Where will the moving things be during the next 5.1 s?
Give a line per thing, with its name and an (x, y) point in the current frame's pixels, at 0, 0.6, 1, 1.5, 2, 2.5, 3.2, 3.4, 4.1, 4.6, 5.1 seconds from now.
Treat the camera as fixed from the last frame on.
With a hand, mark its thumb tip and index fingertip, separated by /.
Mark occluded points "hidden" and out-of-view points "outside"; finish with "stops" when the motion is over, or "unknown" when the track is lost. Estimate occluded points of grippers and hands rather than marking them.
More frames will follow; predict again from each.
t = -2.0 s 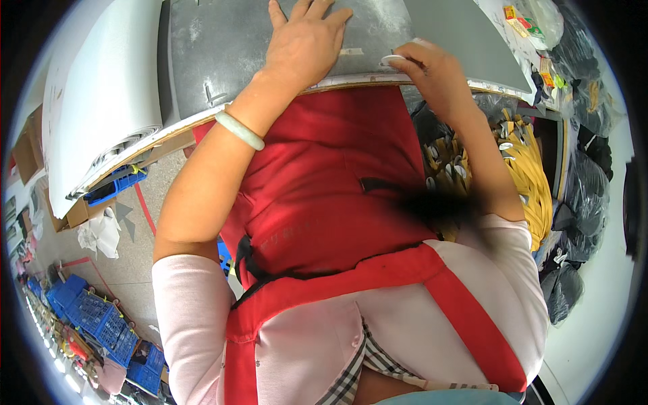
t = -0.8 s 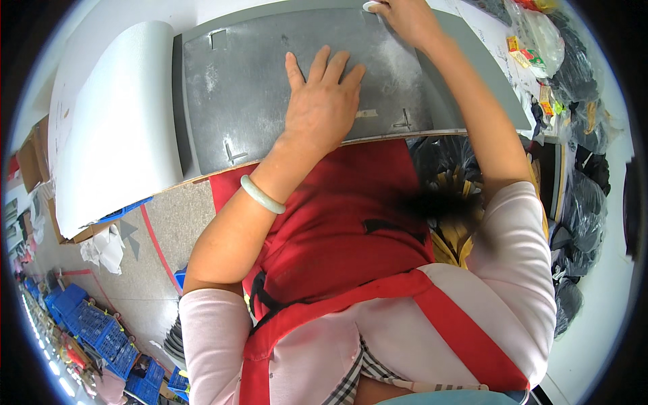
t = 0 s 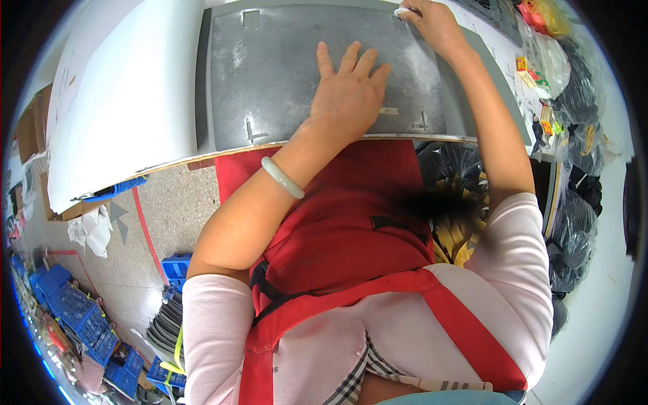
round white tailor's chalk: (402, 12) outside (248, 10) (256, 11) (259, 92) (260, 118) (377, 39) (429, 45) (450, 34) hidden hidden
gray slotted marking template: (327, 71) (327, 71) (327, 71) (327, 71) (327, 71) (327, 71) (327, 71) (327, 71) (327, 71) (362, 21) (387, 21)
gray fabric sheet with white backing: (456, 101) (456, 101) (456, 101) (456, 101) (456, 101) (456, 101) (456, 101) (456, 101) (456, 101) (456, 101) (365, 77)
left hand: (375, 88)/(380, 66) (375, 86)/(380, 66) (377, 91)/(379, 66) (387, 88)/(386, 61) (395, 95)/(391, 67) (390, 87)/(388, 63) (386, 85)/(384, 66) (375, 81)/(378, 63) (371, 77)/(376, 59) (363, 147)/(378, 131) (340, 126)/(346, 116)
right hand: (400, 14)/(407, 14) outside/(362, 1) (248, 9)/(258, 7) (256, 1)/(260, 2) (251, 87)/(259, 85) (262, 124)/(268, 114) (373, 43)/(374, 40) (425, 43)/(426, 44) (453, 36)/(448, 32) outside outside

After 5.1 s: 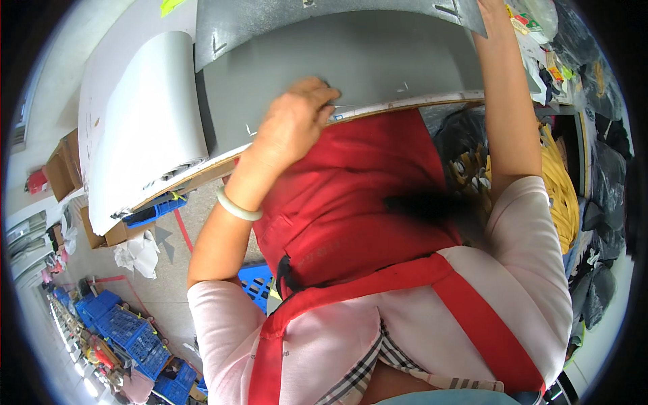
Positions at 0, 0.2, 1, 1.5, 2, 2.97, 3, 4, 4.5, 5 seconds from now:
round white tailor's chalk: hidden hidden (550, 40) (537, 46) outside (410, 24) (411, 25) (422, 39) (420, 40) (414, 42)
gray slotted marking template: (329, 5) outside outside outside (336, 7) (310, 62) stops
gray fabric sheet with white backing: (344, 61) (345, 50) (334, 44) (132, 103) (137, 132) (149, 116) stops
left hand: (331, 110)/(335, 99) (385, 93)/(401, 76) (424, 35)/(410, 41) (49, 149)/(44, 152) (100, 227)/(90, 244) (272, 139)/(263, 120) (272, 139)/(262, 120) (271, 137)/(266, 125) stops
right hand: outside outside (548, 42)/(532, 23) (539, 47)/(521, 32) outside (411, 27)/(411, 29) (411, 27)/(412, 31) (425, 41)/(421, 37) (421, 43)/(423, 47) (413, 45)/(417, 51)

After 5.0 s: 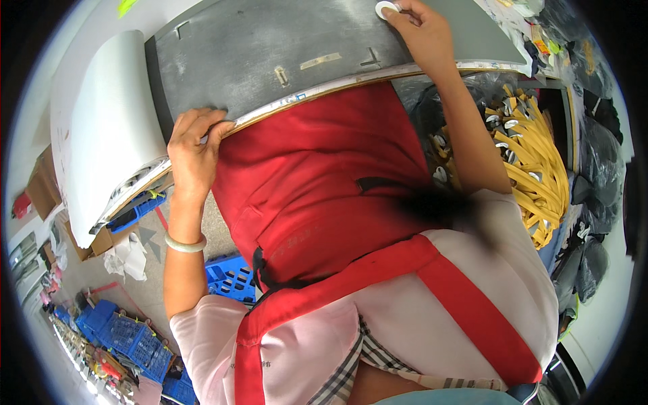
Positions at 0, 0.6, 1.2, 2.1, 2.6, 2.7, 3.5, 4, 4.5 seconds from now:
round white tailor's chalk: (387, 10) (374, 27) (377, 57) outside outside outside (184, 21) (199, 23) (219, 109)
left hand: (229, 125)/(221, 115) (272, 73)/(268, 66) (305, 31)/(298, 27) (304, 37)/(303, 18) (306, 36)/(305, 17) (310, 33)/(310, 15) (318, 33)/(306, 12) (321, 33)/(308, 11) (327, 31)/(315, 14)
right hand: (385, 13)/(390, 19) (379, 26)/(379, 21) (376, 60)/(377, 51) outside outside outside (184, 20)/(190, 14) (192, 22)/(198, 15) (213, 103)/(217, 97)

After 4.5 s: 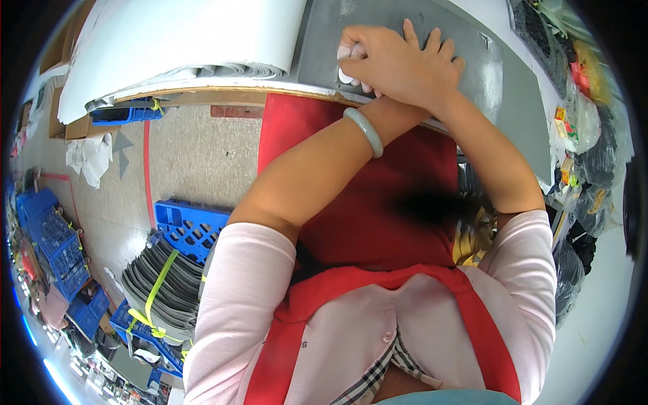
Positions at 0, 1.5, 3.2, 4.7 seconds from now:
round white tailor's chalk: (346, 74) (517, 75) hidden (604, 139)
gray slotted marking template: (407, 51) (407, 51) outside (586, 120)
gray fabric sheet with white backing: (521, 106) (521, 106) (460, 80) outside
left hand: (453, 81)/(452, 60) (444, 68)/(449, 54) (415, 109)/(422, 96) outside
right hand: (348, 66)/(349, 62) (518, 71)/(510, 70) unknown

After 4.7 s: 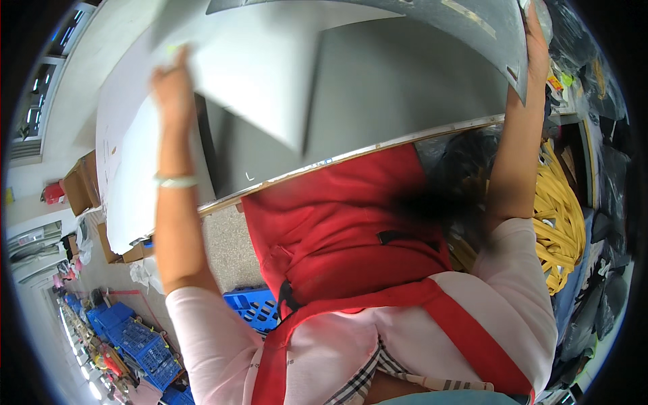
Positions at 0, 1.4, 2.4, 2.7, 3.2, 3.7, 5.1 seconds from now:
round white tailor's chalk: (525, 3) (456, 89) (397, 111) (370, 144) (366, 156) (403, 92) (408, 86)
gray slotted marking template: (446, 12) (316, 98) (302, 101) (299, 101) (304, 101) (303, 100) (306, 109)
gray fabric sheet with white backing: (253, 76) (164, 157) stops
left hand: (194, 54)/(168, 65) (288, 147)/(294, 132) (259, 169)/(258, 157) (258, 172)/(258, 161) (259, 171)/(258, 160) (258, 172)/(252, 160) (268, 179)/(262, 171)
right hand: outside (474, 78)/(465, 82) (402, 115)/(400, 108) (378, 147)/(378, 142) (375, 158)/(371, 154) (405, 95)/(401, 88) (411, 90)/(407, 84)

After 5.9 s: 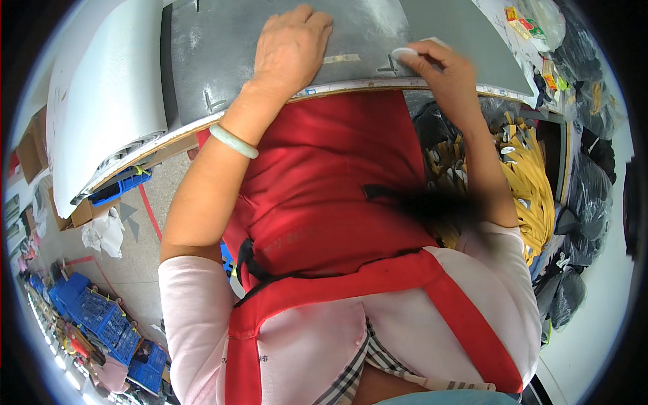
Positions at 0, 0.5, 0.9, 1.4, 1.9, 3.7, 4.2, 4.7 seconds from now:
round white tailor's chalk: (403, 54) (398, 61) (403, 48) outside outside (230, 86) (219, 92) (253, 47)
left hand: (330, 29)/(327, 24) (315, 26)/(310, 24) (329, 26)/(327, 21) (330, 38)/(332, 16) (334, 36)/(335, 16) (355, 38)/(352, 17) (345, 27)/(340, 9) (343, 34)/(337, 16)
right hand: (405, 57)/(403, 50) (398, 65)/(403, 62) (401, 50)/(404, 45) outside outside (224, 83)/(236, 76) (220, 95)/(227, 84) (251, 53)/(259, 44)

